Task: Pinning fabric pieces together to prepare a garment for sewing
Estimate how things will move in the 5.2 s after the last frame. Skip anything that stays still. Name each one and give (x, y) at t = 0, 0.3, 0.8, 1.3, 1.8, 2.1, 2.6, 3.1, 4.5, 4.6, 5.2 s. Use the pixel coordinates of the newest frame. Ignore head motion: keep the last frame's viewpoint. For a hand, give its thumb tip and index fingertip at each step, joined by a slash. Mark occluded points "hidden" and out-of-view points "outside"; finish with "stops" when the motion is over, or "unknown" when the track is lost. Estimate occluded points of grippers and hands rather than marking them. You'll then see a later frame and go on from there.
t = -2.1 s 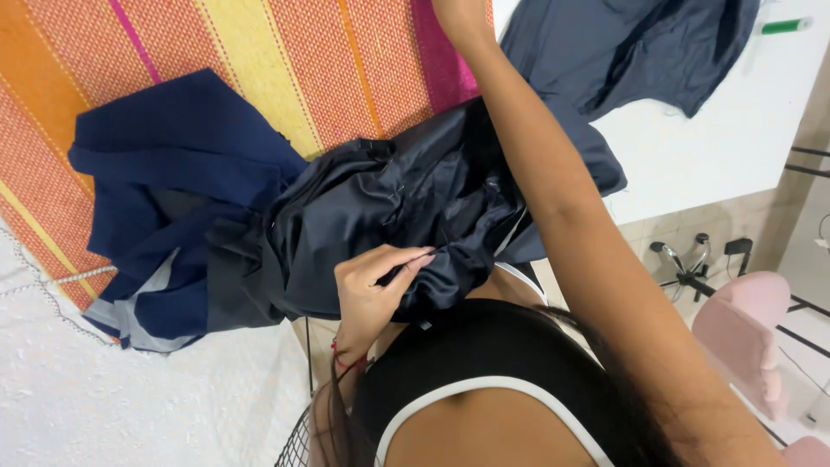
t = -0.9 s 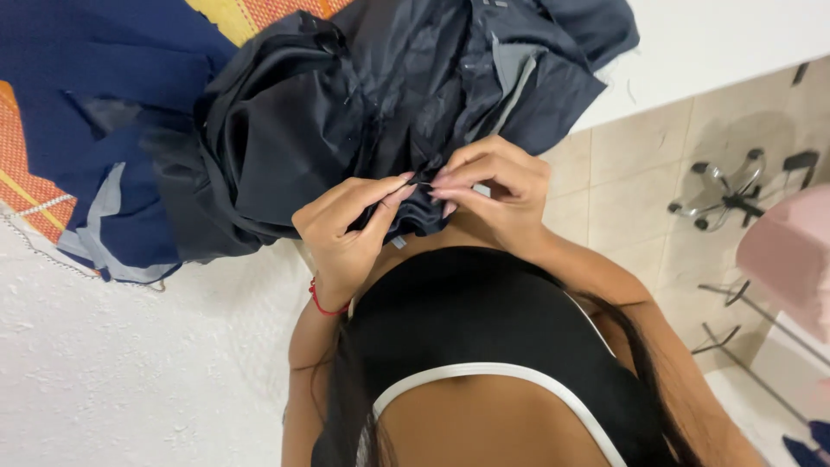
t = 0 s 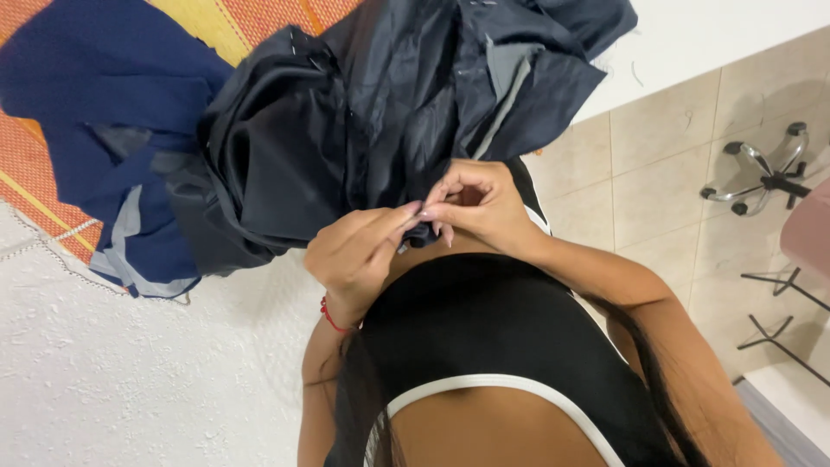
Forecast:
dark gray satin-lined garment: (396, 119) (396, 119) (394, 117) (393, 116) (392, 118) (388, 119) (375, 121) (363, 126) (369, 122) (376, 117) (359, 227)
left hand: (408, 209)/(412, 203) (408, 198)/(412, 200) (409, 209)/(410, 210) (398, 229)/(403, 234) (378, 232)/(376, 234) (349, 215)/(364, 213) (408, 239)/(394, 230) (410, 251)/(387, 202) (355, 231)/(343, 236) (337, 225)/(335, 225) (164, 272)/(162, 231)
right hand: (423, 211)/(429, 209) (423, 212)/(426, 205) (444, 205)/(448, 186) (443, 208)/(445, 197) (431, 214)/(435, 215) (424, 211)/(425, 217) (420, 242)/(432, 208) (410, 225)/(430, 217) (462, 202)/(465, 124) (469, 189)/(469, 122) (736, 297)/(752, 272)

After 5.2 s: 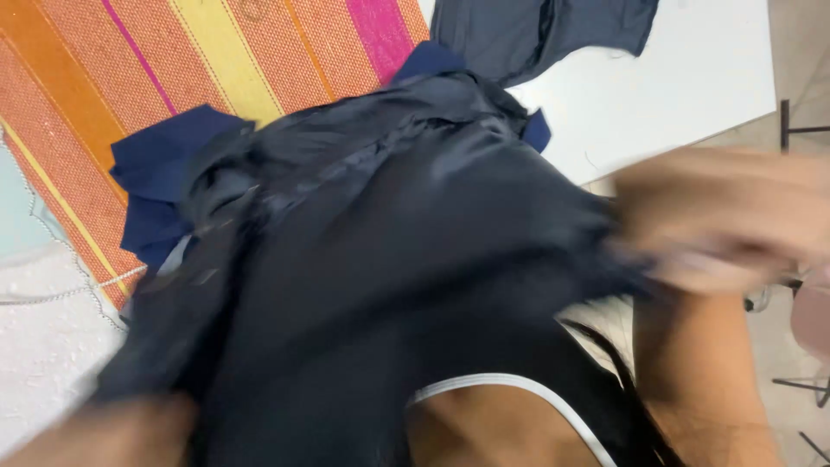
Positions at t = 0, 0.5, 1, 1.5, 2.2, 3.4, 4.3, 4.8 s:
dark gray satin-lined garment: (376, 253) (383, 164) (384, 176) (373, 180) (385, 168) (387, 167) stops
left hand: (212, 304)/(218, 271) (316, 171)/(327, 170) (362, 211)/(317, 210) (308, 240)/(312, 247) (402, 221)/(385, 199) (389, 232)/(392, 219) (413, 231)/(396, 222) (399, 228)/(397, 229)
right hand: (640, 277)/(647, 260) (455, 124)/(470, 112) (483, 113)/(497, 105) (525, 119)/(541, 111) (508, 168)/(517, 148) (431, 205)/(424, 205) (423, 201)/(432, 202) (418, 208)/(424, 201)

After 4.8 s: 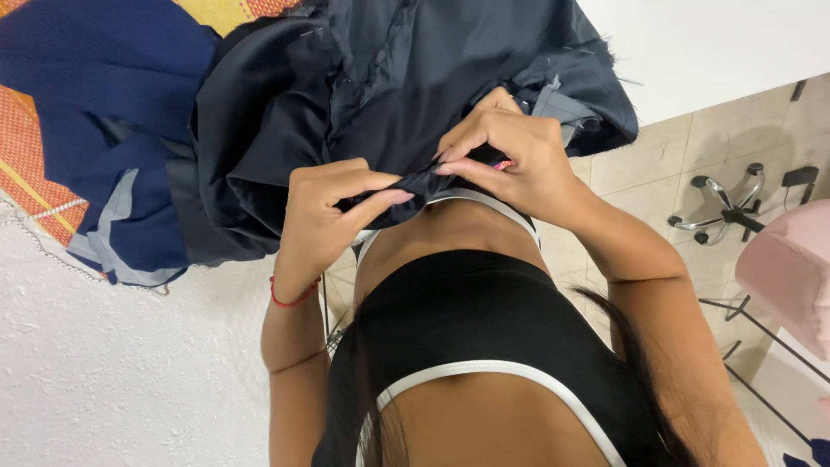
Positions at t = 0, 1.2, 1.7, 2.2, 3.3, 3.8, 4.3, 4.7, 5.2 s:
dark gray satin-lined garment: (405, 104) (382, 63) (379, 74) (372, 67) (409, 95) (410, 100) (421, 102) (410, 97) (408, 106)
left hand: (407, 189)/(404, 190) (396, 152)/(395, 146) (398, 145)/(396, 138) (395, 142)/(389, 144) (430, 172)/(433, 170) (424, 175)/(435, 178) (415, 183)/(420, 183) (406, 193)/(415, 191) (375, 200)/(386, 198)

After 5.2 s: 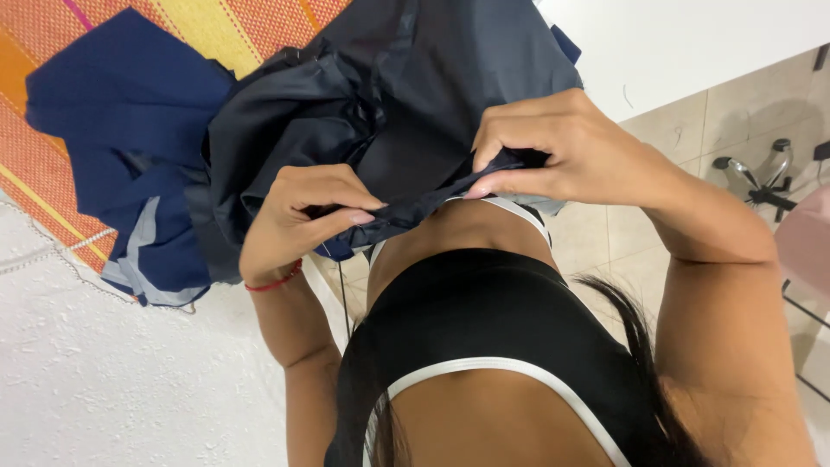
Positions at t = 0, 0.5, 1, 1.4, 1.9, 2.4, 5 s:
dark gray satin-lined garment: (396, 123) (387, 123) (384, 122) (373, 123) (372, 115) (366, 111) (352, 113)
left hand: (373, 214)/(384, 211) (370, 202)/(385, 191) (435, 202)/(426, 200) (436, 210)/(423, 206) (425, 197)/(429, 189) (434, 208)/(423, 192) (413, 137)/(413, 138)
right hand: (474, 197)/(481, 179) (473, 182)/(476, 168) (475, 180)/(480, 165) (466, 173)/(476, 154) (442, 191)/(415, 142) (448, 182)/(453, 181) (361, 27)/(357, 26)

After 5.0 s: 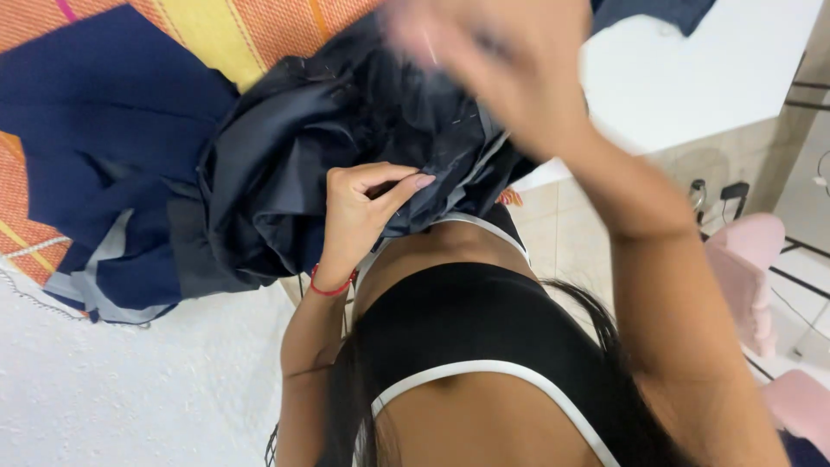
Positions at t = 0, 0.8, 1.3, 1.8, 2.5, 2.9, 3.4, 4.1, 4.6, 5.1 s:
dark gray satin-lined garment: (370, 149) (418, 163) (417, 161) (418, 160) (434, 164) (425, 165) (423, 159) (431, 164) (431, 163) (419, 175)
silver sewing pin: (429, 47) (463, 225) (457, 226) (453, 226) hidden hidden hidden hidden hidden hidden
left hand: (428, 179)/(428, 179) (467, 219)/(470, 218) (478, 227)/(480, 224) (476, 226)/(479, 222) (473, 239)/(481, 242) (466, 257)/(477, 250) (443, 231)/(452, 223) (482, 219)/(483, 210) (467, 238)/(476, 245) (447, 276)/(446, 271)
right hand: (417, 91)/(415, 91) (465, 229)/(474, 224) (459, 229)/(461, 226) (456, 235)/(458, 228) (504, 269)/(505, 259) (503, 250)/(505, 225) (517, 220)/(517, 209) (516, 223)/(517, 205) (527, 209)/(515, 224) (535, 240)/(538, 250)

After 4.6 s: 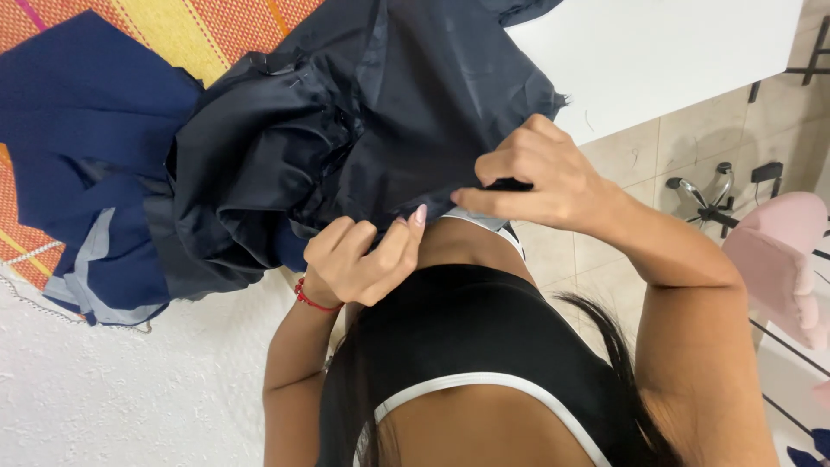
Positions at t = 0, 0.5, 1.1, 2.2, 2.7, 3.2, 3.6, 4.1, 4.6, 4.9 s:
dark gray satin-lined garment: (363, 132) (360, 149) (346, 157) (330, 135) (338, 130) (334, 98) stops
left hand: (409, 208)/(420, 216) (397, 252)/(399, 249) (395, 282)/(399, 279) (397, 184)/(371, 158) (384, 148)/(379, 142) (364, 105)/(361, 106) stops
right hand: (472, 175)/(462, 192) (481, 206)/(493, 220) (479, 210)/(490, 226) (411, 162)/(409, 154) (397, 133)/(398, 124) unknown

